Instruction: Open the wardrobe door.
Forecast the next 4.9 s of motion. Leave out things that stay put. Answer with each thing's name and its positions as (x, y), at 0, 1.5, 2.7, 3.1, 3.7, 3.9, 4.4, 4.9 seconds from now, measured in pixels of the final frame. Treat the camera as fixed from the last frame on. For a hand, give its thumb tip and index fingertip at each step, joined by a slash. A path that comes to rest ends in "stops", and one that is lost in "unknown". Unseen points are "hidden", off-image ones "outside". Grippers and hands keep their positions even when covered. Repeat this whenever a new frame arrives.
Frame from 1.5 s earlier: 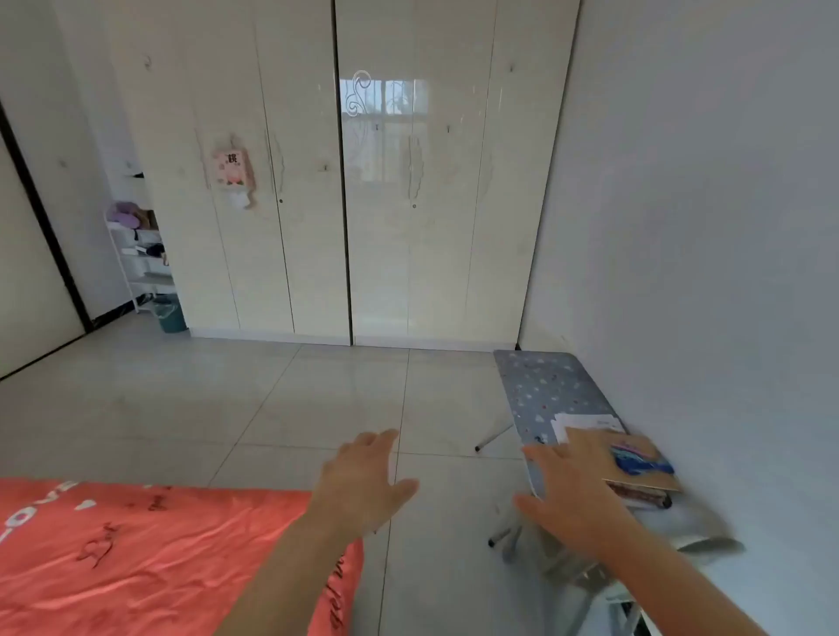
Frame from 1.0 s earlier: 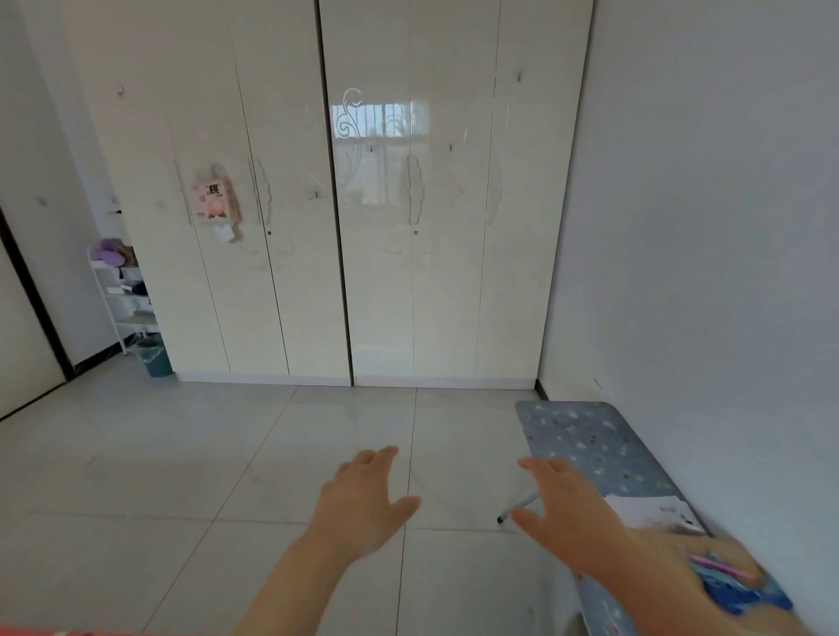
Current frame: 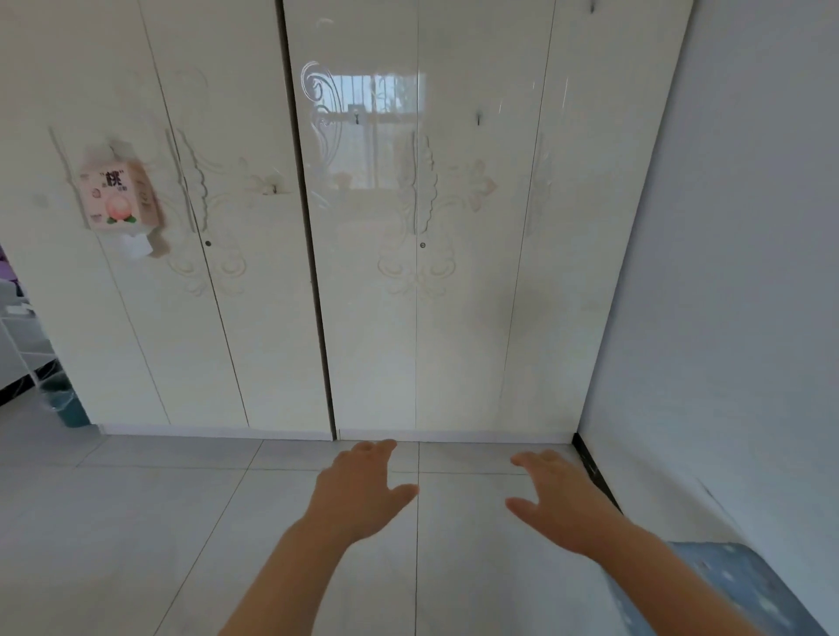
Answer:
cream wardrobe door with keyhole: (473, 190) (473, 190) (458, 170) (456, 169) (449, 163) (440, 157) (469, 146) (521, 152)
left hand: (418, 477)/(395, 429) (405, 231)/(405, 226) (412, 198)/(420, 191) (410, 194)/(416, 184) (424, 178)/(420, 157) (422, 182)/(420, 159) (460, 197)/(469, 168) (518, 194)/(523, 166)
right hand: (502, 493)/(507, 449) (419, 241)/(423, 234) (419, 180)/(430, 171) (424, 178)/(427, 172) (437, 175)/(431, 173) (441, 161)/(445, 162) (448, 136)/(445, 119) (535, 148)/(531, 131)

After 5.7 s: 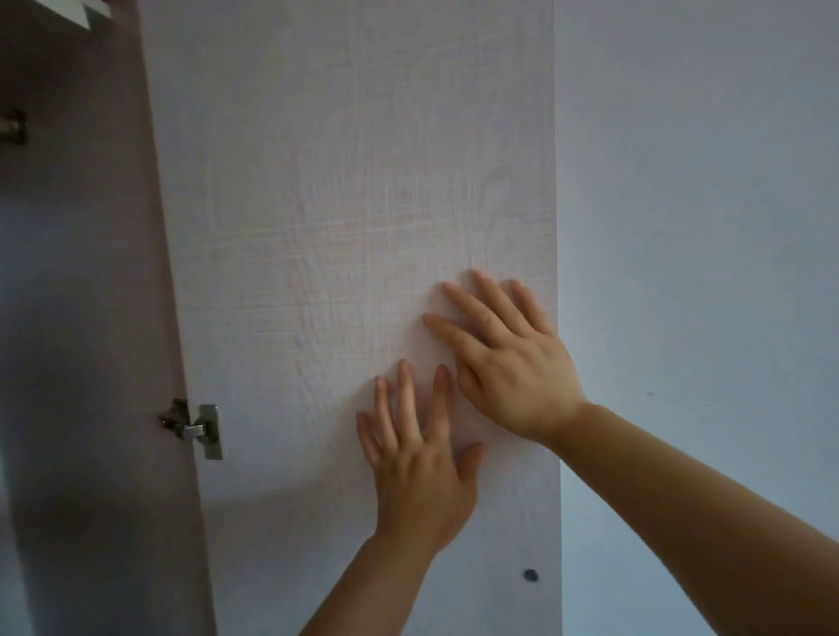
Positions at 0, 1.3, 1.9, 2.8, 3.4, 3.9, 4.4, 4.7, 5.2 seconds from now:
cream wardrobe door with keyhole: (374, 354) (162, 408) stops

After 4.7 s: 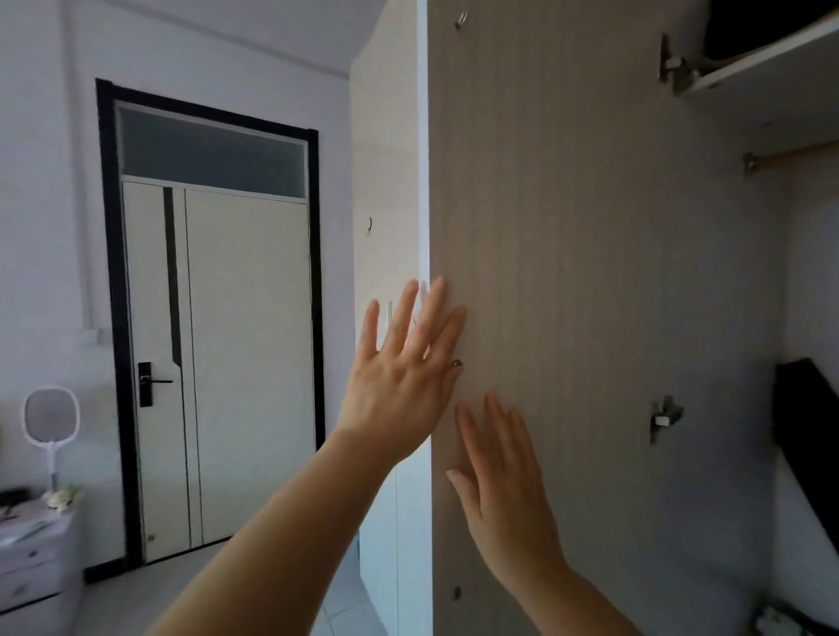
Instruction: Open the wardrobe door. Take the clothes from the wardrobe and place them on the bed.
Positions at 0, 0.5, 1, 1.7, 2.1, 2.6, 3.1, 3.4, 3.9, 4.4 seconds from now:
glossy cream wardrobe door: (540, 393) (567, 372) (567, 372) (567, 372) (567, 372) hidden hidden hidden hidden hidden
left hand: (454, 357)/(448, 310) (534, 391)/(539, 340) outside/(817, 441) outside outside outside outside outside outside outside
right hand: (445, 466)/(464, 402) (571, 484)/(575, 418) outside outside outside outside outside outside outside unknown

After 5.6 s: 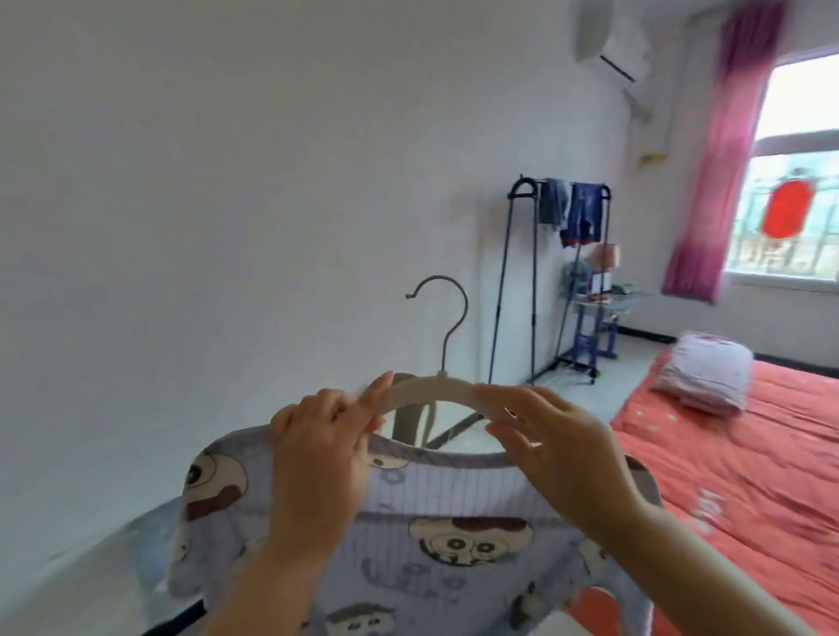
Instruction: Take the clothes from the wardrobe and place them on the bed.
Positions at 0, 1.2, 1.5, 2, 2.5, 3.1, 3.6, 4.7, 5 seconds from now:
blue cartoon-print nightshirt on hanger: (433, 564) (710, 444) (697, 418) (688, 411) (675, 456) (628, 411) stops
left hand: (363, 434)/(382, 370) (688, 363)/(699, 340) (680, 356)/(685, 338) (674, 364)/(675, 352) (662, 412)/(661, 403) (570, 380)/(558, 371) (374, 467)/(345, 449) unknown
right hand: (483, 428)/(474, 383) (764, 376)/(761, 343) (737, 370)/(738, 337) (713, 393)/(711, 365) (696, 435)/(689, 427) (589, 381)/(579, 367) (412, 445)/(387, 424) unknown

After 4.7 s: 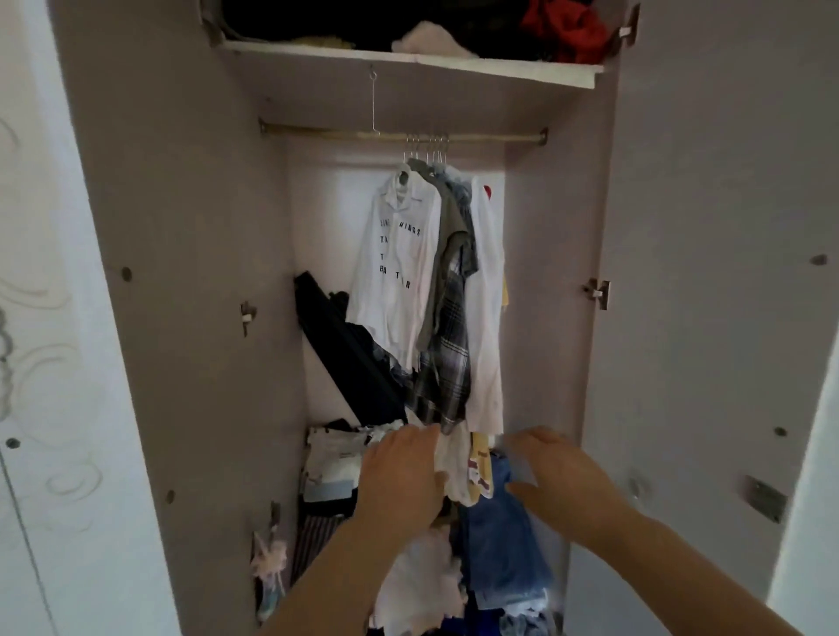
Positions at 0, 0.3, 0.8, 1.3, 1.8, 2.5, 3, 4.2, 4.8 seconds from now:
white lettered shirt on hanger: (397, 269) (397, 269) (397, 269) (407, 245) (417, 239) (415, 298) (464, 414) hidden hidden
left hand: (448, 457)/(439, 407) (421, 337)/(416, 312) (385, 250)/(385, 228) (388, 208)/(383, 190) (395, 204)/(390, 184) (400, 252)/(396, 238) (464, 349)/(470, 329) unknown
right hand: (502, 470)/(491, 425) (443, 351)/(441, 322) (402, 240)/(398, 217) (404, 179)/(401, 160) (418, 161)/(419, 156) (416, 247)/(415, 239) (488, 353)/(487, 339) unknown

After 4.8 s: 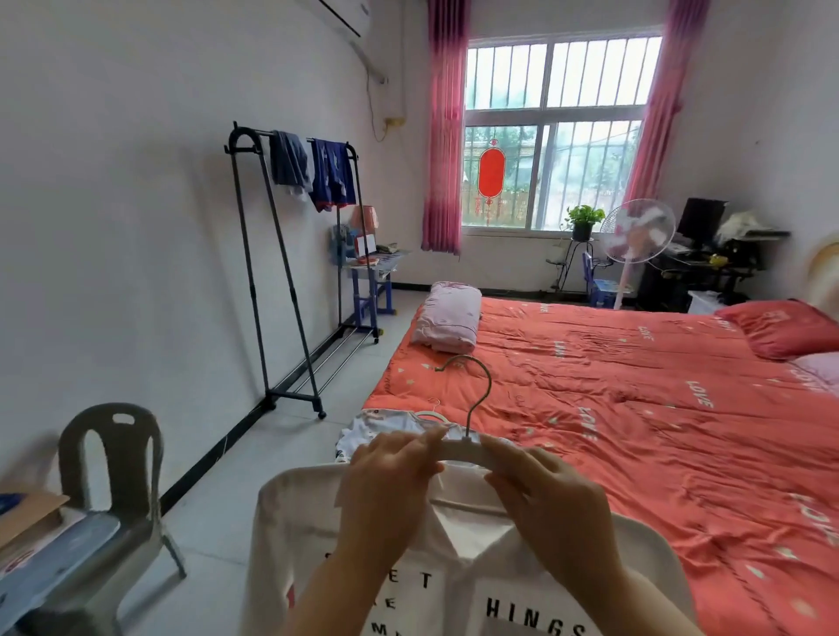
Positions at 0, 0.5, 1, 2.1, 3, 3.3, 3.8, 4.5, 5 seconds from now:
white lettered shirt on hanger: (459, 590) (456, 484) (412, 426) (415, 426) hidden hidden hidden hidden hidden
left hand: (445, 468)/(441, 413) (443, 404)/(447, 367) (406, 369)/(412, 351) (399, 375)/(394, 364) outside unknown
right hand: (488, 474)/(483, 431) (477, 405)/(473, 380) (429, 365)/(427, 349) (429, 394)/(425, 387) outside unknown

